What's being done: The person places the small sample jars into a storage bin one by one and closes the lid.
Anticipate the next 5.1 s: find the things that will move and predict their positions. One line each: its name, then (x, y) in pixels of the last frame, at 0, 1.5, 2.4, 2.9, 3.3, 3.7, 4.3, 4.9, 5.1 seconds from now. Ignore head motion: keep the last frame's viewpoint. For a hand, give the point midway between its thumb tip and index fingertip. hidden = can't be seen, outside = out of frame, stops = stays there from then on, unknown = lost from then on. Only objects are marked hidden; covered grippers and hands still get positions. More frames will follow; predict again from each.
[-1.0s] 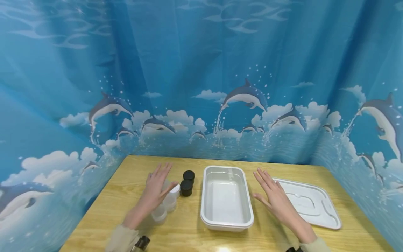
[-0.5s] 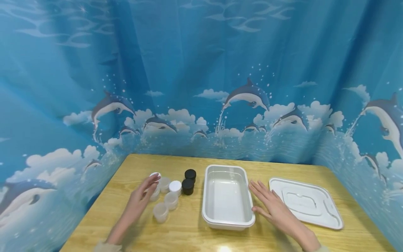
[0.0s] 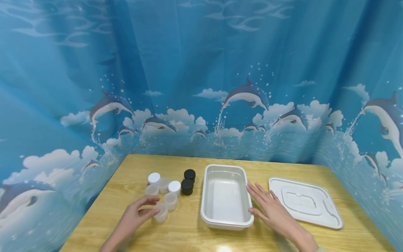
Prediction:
translucent sample jar: (161, 213) (169, 198) (203, 181) (222, 188) (232, 198) (237, 209) (235, 213) stops
left hand: (158, 205) (169, 196) (204, 181) (224, 188) (233, 200) (237, 211) (236, 215) (233, 188) (224, 181)

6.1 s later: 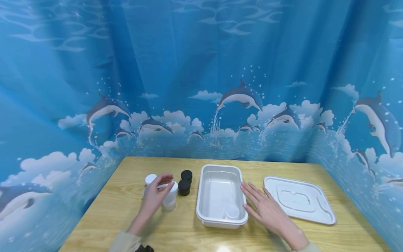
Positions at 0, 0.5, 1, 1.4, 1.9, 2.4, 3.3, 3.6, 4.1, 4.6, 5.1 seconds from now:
translucent sample jar: (170, 202) (169, 201) (172, 204) (175, 198) (182, 185) (199, 179) (225, 187) (226, 192) (227, 196) (232, 198) (231, 199)
left hand: (172, 179) (170, 196) (173, 204) (176, 198) (184, 185) (200, 179) (227, 187) (227, 193) (227, 197) (233, 194) (230, 185)

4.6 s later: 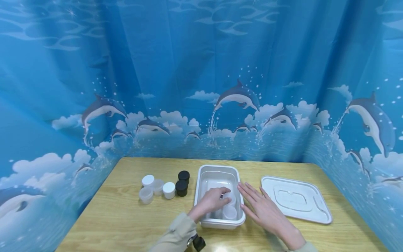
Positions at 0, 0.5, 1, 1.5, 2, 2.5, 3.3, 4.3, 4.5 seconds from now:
translucent sample jar: (146, 195) (146, 195) (146, 195) (146, 195) (146, 195) (146, 195) (146, 193) (168, 184) (177, 181)
left hand: (231, 195) (228, 186) (220, 177) (198, 169) (166, 170) (145, 180) (146, 193) (170, 182) (178, 180)

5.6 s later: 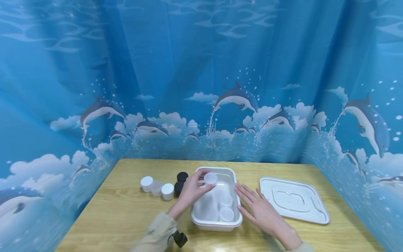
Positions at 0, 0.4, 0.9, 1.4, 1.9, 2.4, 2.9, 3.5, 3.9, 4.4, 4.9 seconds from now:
translucent sample jar: (210, 180) (211, 179) (216, 185) (218, 188) (223, 189) stops
left hand: (212, 178) (213, 179) (218, 186) (219, 187) (220, 189) (218, 179) (197, 165) (155, 165) (143, 174) (146, 183) (144, 175)

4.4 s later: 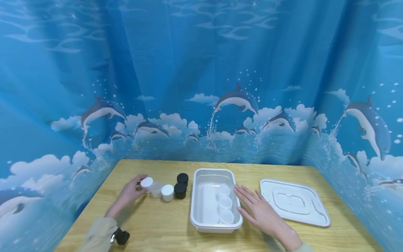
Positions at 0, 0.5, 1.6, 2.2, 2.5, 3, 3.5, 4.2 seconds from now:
white sample jar: (147, 184) (145, 177) (181, 166) (204, 175) (208, 179) (212, 181) (214, 185) (214, 185)
left hand: (146, 183) (144, 176) (181, 165) (204, 177) (209, 179) (213, 182) (214, 185) (212, 176)

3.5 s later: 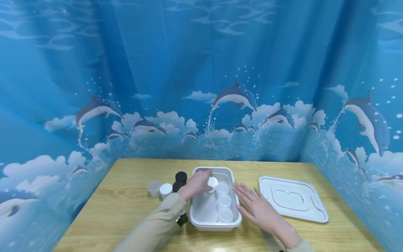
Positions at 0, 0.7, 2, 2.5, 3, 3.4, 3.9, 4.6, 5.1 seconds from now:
white sample jar: (212, 183) (212, 184) (217, 180) (222, 180) stops
left hand: (212, 183) (211, 174) (214, 179) (218, 182) (215, 175) (209, 167) (180, 163) (154, 176) (155, 186)

